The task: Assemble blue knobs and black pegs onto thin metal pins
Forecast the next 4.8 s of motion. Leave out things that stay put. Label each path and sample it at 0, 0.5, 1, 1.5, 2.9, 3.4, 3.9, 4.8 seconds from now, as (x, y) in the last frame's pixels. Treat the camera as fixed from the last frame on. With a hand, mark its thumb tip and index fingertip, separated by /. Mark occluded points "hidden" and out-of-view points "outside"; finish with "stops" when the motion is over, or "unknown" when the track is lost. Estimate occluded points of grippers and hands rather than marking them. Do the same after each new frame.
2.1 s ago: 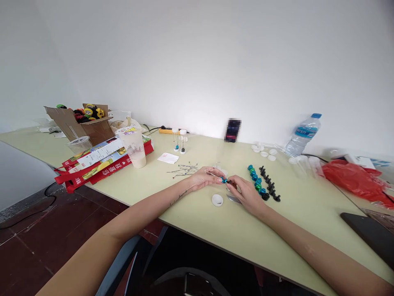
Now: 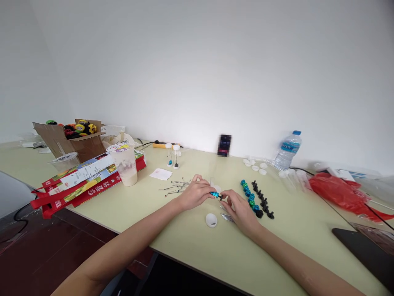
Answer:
left hand: (215, 195)/(218, 195) (215, 197)/(217, 195) (215, 197)/(218, 195) (217, 201)/(219, 198) (217, 199)/(221, 192) (217, 200)/(220, 192) (215, 201)/(220, 190) (216, 201)/(220, 187)

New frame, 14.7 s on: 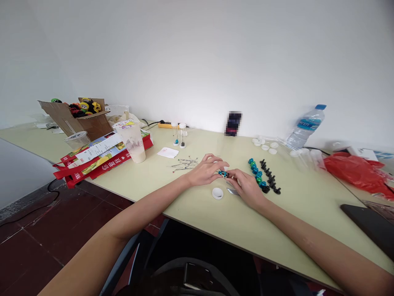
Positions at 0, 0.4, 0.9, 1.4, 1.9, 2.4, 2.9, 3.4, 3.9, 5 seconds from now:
left hand: (224, 175)/(228, 167) (225, 177)/(229, 166) (225, 177)/(229, 167) (224, 175)/(229, 166) (225, 178)/(229, 165) (225, 177)/(229, 166) (225, 178)/(229, 165) (225, 177)/(229, 167) (225, 177)/(229, 166) (226, 178)/(225, 175)
right hand: (229, 178)/(226, 175) (229, 179)/(226, 175) (229, 178)/(226, 176) (229, 178)/(226, 175) (229, 178)/(226, 175) (229, 178)/(226, 175) (230, 178)/(226, 175) (229, 178)/(226, 175) (229, 178)/(226, 175) (230, 176)/(231, 182)

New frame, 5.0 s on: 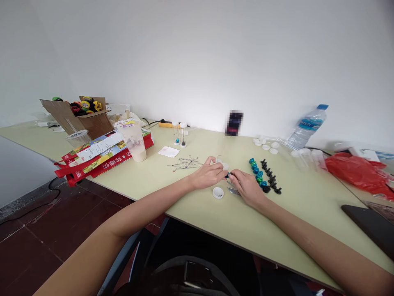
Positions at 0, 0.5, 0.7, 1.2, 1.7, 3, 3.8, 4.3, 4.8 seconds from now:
blue knob with black peg on a thin pin: (227, 175) (238, 165) (233, 170) (227, 171) (226, 169) (221, 168) (222, 179) (226, 178) (233, 136)
left hand: (227, 178)/(226, 175) (223, 165)/(220, 154) (228, 173)/(228, 164) (230, 177)/(227, 174) (229, 174)/(226, 171) (225, 169)/(225, 169) (225, 185)/(228, 180) (215, 153)/(213, 149) (224, 157)/(224, 149)
right hand: (231, 176)/(232, 181) (243, 168)/(239, 172) (241, 171)/(236, 174) (232, 177)/(230, 180) (229, 177)/(230, 181) (234, 171)/(232, 174) (232, 172)/(222, 166) (242, 168)/(231, 174) (252, 126)/(247, 131)

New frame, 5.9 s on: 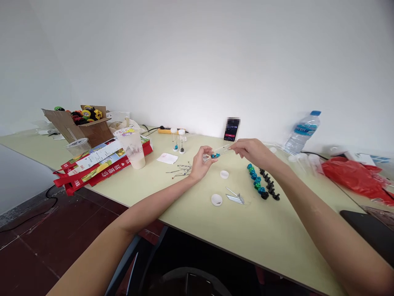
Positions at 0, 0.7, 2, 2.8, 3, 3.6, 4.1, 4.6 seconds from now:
blue knob with black peg on a thin pin: (215, 155) (212, 159) (214, 164) (217, 168) (217, 168) (201, 158) (190, 151) (190, 150)
clear plastic tube with white base: (206, 158) (206, 160) (214, 164) (219, 165) (220, 164) (195, 147) (189, 147) (189, 147)
white tube cap: (225, 174) (225, 174) (227, 161) (228, 155) (228, 155) (196, 138) (188, 138) (187, 138)
left hand: (217, 159)/(211, 150) (216, 163)/(210, 151) (218, 168)/(218, 156) (221, 172)/(224, 153) (221, 172)/(224, 153) (200, 150)/(198, 147) (188, 154)/(184, 155) (210, 189)/(206, 190)
right hand: (238, 147)/(228, 151) (236, 159)/(223, 155) (226, 164)/(225, 161) (228, 161)/(228, 156) (229, 161)/(227, 156) (234, 156)/(231, 151) (236, 136)/(238, 145) (234, 131)/(240, 135)

